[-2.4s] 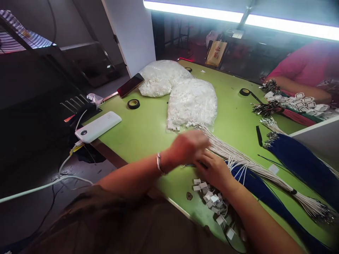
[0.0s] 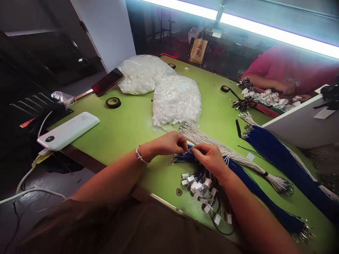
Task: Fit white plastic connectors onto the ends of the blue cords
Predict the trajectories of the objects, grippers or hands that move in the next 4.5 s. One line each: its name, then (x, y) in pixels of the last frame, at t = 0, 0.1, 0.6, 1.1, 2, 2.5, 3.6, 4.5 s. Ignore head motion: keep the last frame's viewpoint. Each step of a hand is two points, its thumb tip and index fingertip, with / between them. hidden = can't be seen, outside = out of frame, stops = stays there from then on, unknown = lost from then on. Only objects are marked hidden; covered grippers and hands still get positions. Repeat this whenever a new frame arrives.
small white plastic connector: (189, 147) (188, 156) (191, 160) (191, 143) (194, 145) (195, 148) hidden hidden
blue cord with white socket: (202, 165) (199, 168) (198, 168) (204, 165) (201, 169) (202, 172) hidden hidden
left hand: (183, 153)/(188, 154) (183, 155)/(189, 158) (189, 158)/(194, 159) (194, 146)/(191, 142) (196, 148)/(191, 145) (191, 150)/(194, 149) (212, 224)/(208, 220) (173, 124)/(176, 125)
right hand: (193, 150)/(190, 153) (193, 143)/(191, 144) (192, 133)/(194, 136) (200, 140)/(198, 144) (200, 149)/(198, 154) (198, 150)/(197, 154) (184, 150)/(183, 151) (182, 162)/(182, 164)

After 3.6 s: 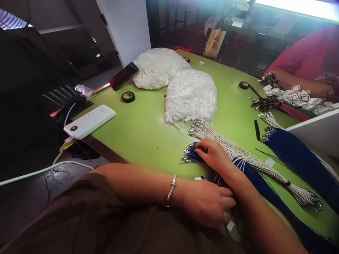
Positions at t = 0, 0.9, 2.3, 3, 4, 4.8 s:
small white plastic connector: hidden hidden (206, 140) (207, 142) (201, 156) (209, 143)
blue cord with white socket: hidden hidden (217, 162) (215, 166) (210, 167) (216, 167)
left hand: (224, 228)/(220, 224) (186, 121)/(189, 122) (208, 141)/(207, 137) (207, 141)/(208, 139) (198, 156)/(203, 157) (212, 144)/(209, 141)
right hand: (196, 148)/(195, 149) (194, 160)/(193, 163) (212, 143)/(211, 146) (208, 146)/(205, 148) (203, 126)/(203, 129) (214, 146)/(211, 150)

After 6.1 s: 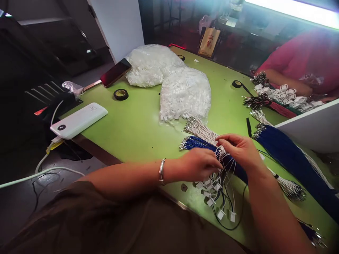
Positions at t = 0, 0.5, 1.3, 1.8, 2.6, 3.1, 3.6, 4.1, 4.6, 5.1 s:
small white plastic connector: hidden hidden hidden (200, 135) (200, 141) (206, 149) (214, 161) (201, 135) (204, 140) (204, 140)
blue cord with white socket: hidden hidden (208, 159) (207, 159) (207, 161) (211, 167) (216, 173) (208, 161) stops
left hand: (218, 171)/(220, 171) (206, 145)/(204, 145) (181, 120)/(189, 119) (203, 137)/(202, 132) (199, 142)/(199, 141) (213, 174)/(217, 181) (213, 157)/(216, 162) (201, 136)/(198, 132) (205, 141)/(203, 139) (202, 143)/(203, 140)

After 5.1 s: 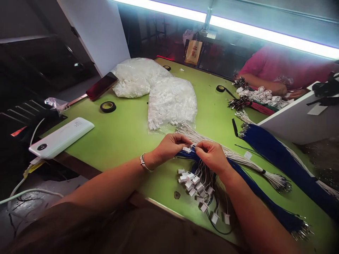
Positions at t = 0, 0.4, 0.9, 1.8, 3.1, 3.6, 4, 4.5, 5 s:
blue cord with white socket: (200, 166) (205, 170) hidden hidden hidden hidden hidden hidden hidden
left hand: (191, 148)/(192, 145) (200, 160)/(205, 162) (190, 147)/(191, 149) (168, 128)/(174, 126) (189, 141)/(186, 140) (190, 139)/(185, 146) (190, 142)/(186, 146) (189, 144)/(184, 147) (187, 165)/(184, 165)
right hand: (196, 149)/(196, 154) (202, 145)/(200, 149) (181, 160)/(182, 164) (186, 150)/(185, 152) (193, 146)/(192, 150) (192, 148)/(191, 153) (192, 149)/(191, 154) (190, 150)/(188, 154) (186, 138)/(186, 141)

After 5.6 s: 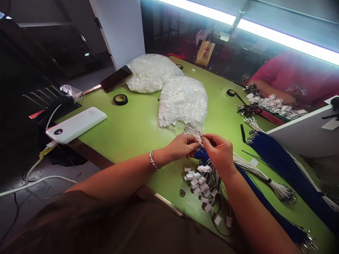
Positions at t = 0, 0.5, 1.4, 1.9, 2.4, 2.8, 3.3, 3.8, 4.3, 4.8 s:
small white plastic connector: hidden hidden hidden hidden hidden hidden (191, 131) (197, 141) stops
blue cord with white socket: (205, 161) (208, 169) (207, 169) (211, 171) hidden hidden hidden hidden hidden hidden
left hand: (200, 145)/(198, 149) (202, 141)/(196, 148) (205, 146)/(198, 149) (206, 152)/(202, 155) (204, 149)/(197, 153) (178, 123)/(177, 123) (190, 132)/(190, 131) (194, 144)/(197, 139) (201, 144)/(197, 140) (197, 145)/(196, 143)
right hand: (203, 138)/(201, 140) (203, 150)/(201, 154) (203, 151)/(201, 156) (207, 153)/(206, 159) unknown

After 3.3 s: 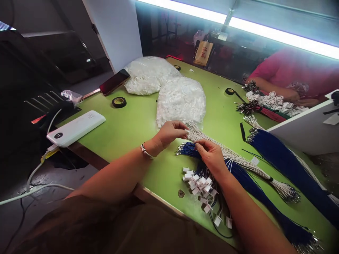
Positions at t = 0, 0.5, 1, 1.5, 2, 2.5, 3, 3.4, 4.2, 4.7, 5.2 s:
small white plastic connector: (188, 131) (195, 141) (197, 144) (196, 143) (190, 154) (191, 160) (196, 145) (198, 143) (197, 144) (199, 148) hidden
blue cord with white socket: (203, 163) (205, 163) (205, 165) (204, 167) (201, 167) (200, 170) (205, 162) (207, 167) (205, 167) (208, 170) hidden
left hand: (187, 132)/(188, 131) (192, 144)/(195, 139) (198, 144)/(195, 140) (195, 145)/(194, 143) (187, 157)/(190, 157) (188, 158)/(192, 160) (196, 148)/(196, 144) (200, 144)/(195, 142) (196, 147)/(196, 144) (198, 149)/(199, 148) (199, 145)/(202, 147)
right hand: (196, 144)/(194, 146) (202, 143)/(201, 147) (202, 144)/(201, 149) (199, 146)/(198, 151) (198, 145)/(194, 148) (194, 134)/(196, 137) (202, 135)/(200, 139) (203, 146)/(200, 151) (201, 146)/(199, 152) (202, 151)/(202, 156) (188, 151)/(187, 153)

